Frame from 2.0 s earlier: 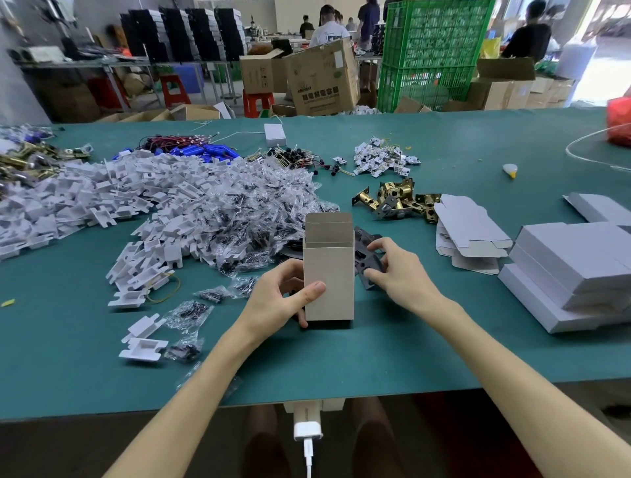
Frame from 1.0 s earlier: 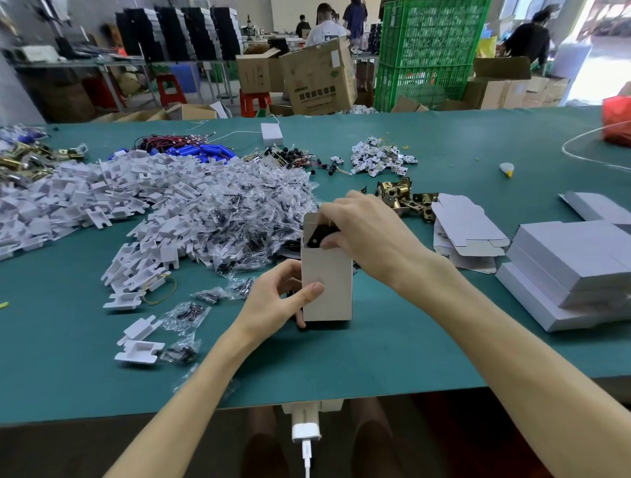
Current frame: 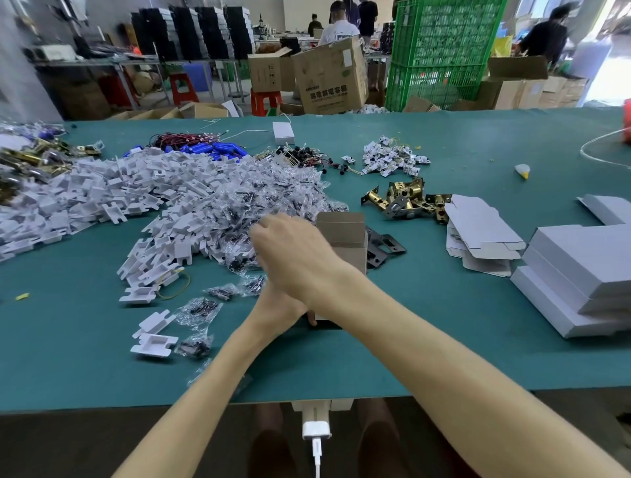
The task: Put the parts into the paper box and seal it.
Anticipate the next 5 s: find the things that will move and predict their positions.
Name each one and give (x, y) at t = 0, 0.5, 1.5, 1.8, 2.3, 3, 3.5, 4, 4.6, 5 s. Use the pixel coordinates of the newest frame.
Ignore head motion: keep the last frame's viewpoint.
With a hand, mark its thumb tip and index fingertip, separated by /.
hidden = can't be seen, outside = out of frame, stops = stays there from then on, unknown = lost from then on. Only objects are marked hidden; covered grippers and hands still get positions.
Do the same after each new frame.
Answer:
small white paper box: (344, 271) (343, 274) (339, 279) (340, 279) (339, 279) (339, 280) (342, 299) (341, 302) stops
left hand: (311, 295)/(311, 298) (315, 285)/(315, 279) (333, 285)/(321, 237) (333, 285)/(313, 224) (332, 282)/(315, 226) (324, 268)/(324, 240) (320, 263)/(325, 265) (321, 262)/(318, 245) (319, 265)/(333, 261) (319, 265)/(335, 264)
right hand: (272, 243)/(261, 245) (266, 263)/(262, 255) (346, 216)/(337, 213) (340, 234)/(337, 225) (349, 237)/(367, 253) (358, 253)/(351, 243) (355, 262)/(349, 267) (355, 262)/(348, 265) (355, 263)/(345, 267) (354, 264)/(340, 268)

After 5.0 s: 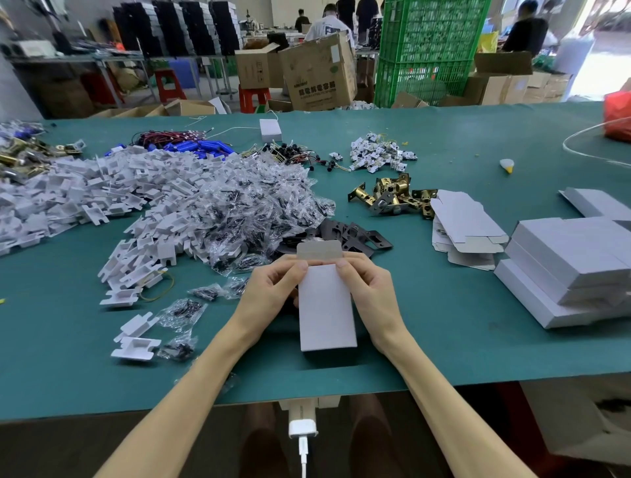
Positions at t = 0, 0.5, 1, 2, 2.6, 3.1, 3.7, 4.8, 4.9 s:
small white paper box: (326, 303) (327, 303) (324, 314) (322, 323) (321, 323) (321, 322) (321, 322) (329, 312) (328, 311)
left hand: (303, 263)/(320, 262) (307, 265)/(305, 252) (303, 258)/(307, 276) (310, 275)/(296, 280) (311, 275)/(298, 278) (313, 275)/(298, 278) (312, 273)/(298, 279) (322, 286)/(324, 267) (320, 283)/(323, 264)
right hand: (339, 261)/(325, 266) (338, 261)/(346, 243) (328, 269)/(327, 266) (315, 284)/(317, 262) (308, 287)/(326, 270) (310, 285)/(333, 275) (309, 284)/(335, 269) (328, 274)/(340, 266) (324, 269)/(336, 264)

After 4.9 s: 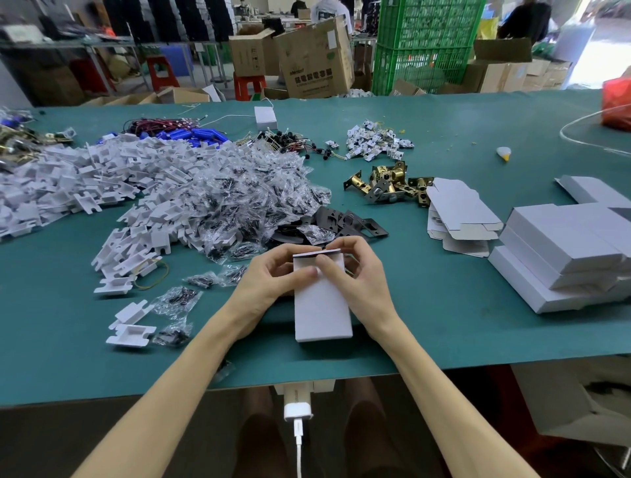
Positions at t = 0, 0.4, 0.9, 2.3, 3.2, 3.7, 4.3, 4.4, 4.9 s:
small white paper box: (322, 298) (314, 297) (303, 304) (304, 304) (305, 305) (305, 306) (305, 307) (306, 307) (310, 301)
left hand: (315, 270)/(317, 251) (296, 252)/(303, 254) (301, 255)/(302, 260) (302, 257)/(305, 254) (299, 256)/(309, 253) (303, 262)/(310, 255) (301, 260)/(297, 259) (302, 260)/(300, 261) (299, 268)/(291, 257)
right hand: (318, 256)/(331, 250) (309, 269)/(321, 244) (298, 281)/(313, 248) (299, 281)/(313, 255) (296, 279)/(315, 259) (298, 279)/(317, 263) (299, 276)/(319, 248) (300, 275)/(317, 254) (304, 270)/(323, 254)

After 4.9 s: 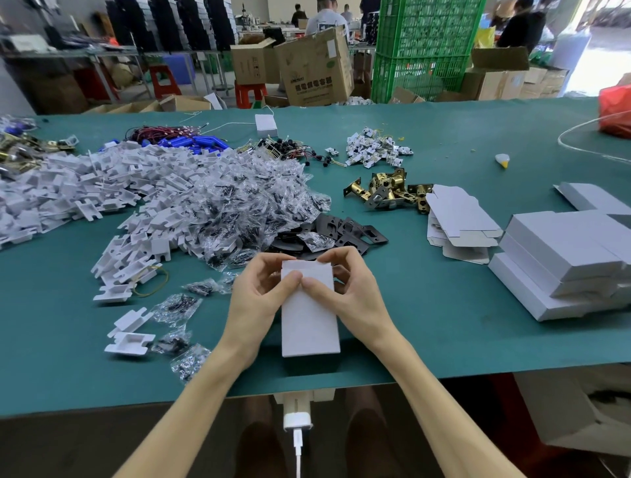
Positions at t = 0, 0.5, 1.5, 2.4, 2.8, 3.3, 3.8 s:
small white paper box: (310, 309) (316, 305) (316, 304) (317, 306) (318, 307) (322, 302) (407, 296)
left hand: (299, 276)/(291, 264) (304, 272)/(284, 263) (303, 271)/(291, 266) (296, 261)/(295, 265) (299, 264)/(301, 264) (319, 310)/(312, 266) (413, 321)/(401, 292)
right hand: (304, 278)/(323, 261) (311, 272)/(322, 258) (313, 272)/(317, 254) (314, 271)/(318, 261) (314, 271)/(319, 262) (322, 268)/(325, 262) (405, 261)/(392, 248)

